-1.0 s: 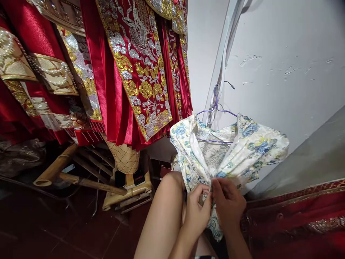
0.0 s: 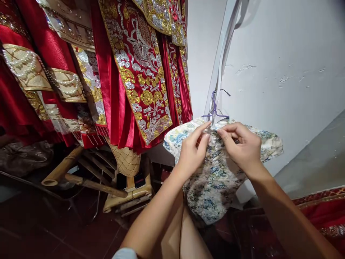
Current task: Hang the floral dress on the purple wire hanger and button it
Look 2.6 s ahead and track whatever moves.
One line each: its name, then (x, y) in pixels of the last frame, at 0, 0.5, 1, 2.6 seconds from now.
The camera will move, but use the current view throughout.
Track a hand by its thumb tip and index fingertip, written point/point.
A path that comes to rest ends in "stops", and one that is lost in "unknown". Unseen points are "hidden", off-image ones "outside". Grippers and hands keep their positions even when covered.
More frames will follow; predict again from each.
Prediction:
white and blue floral dress: (216, 167) (207, 160) (202, 162) (219, 210)
left hand: (210, 139)/(213, 129) (195, 113)/(198, 119) (164, 149)/(165, 145) (181, 194)/(178, 189)
right hand: (220, 131)/(220, 135) (204, 155)/(207, 160) (196, 174)/(199, 182) (232, 211)/(231, 213)

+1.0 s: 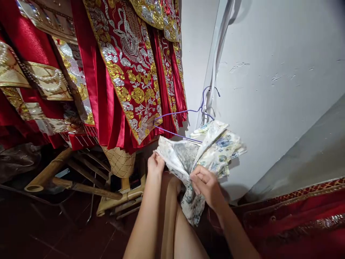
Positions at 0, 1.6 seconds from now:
white and blue floral dress: (197, 162) (214, 211)
left hand: (159, 150)/(159, 146) (177, 195)/(174, 191)
right hand: (190, 175)/(194, 182) (228, 211)/(226, 213)

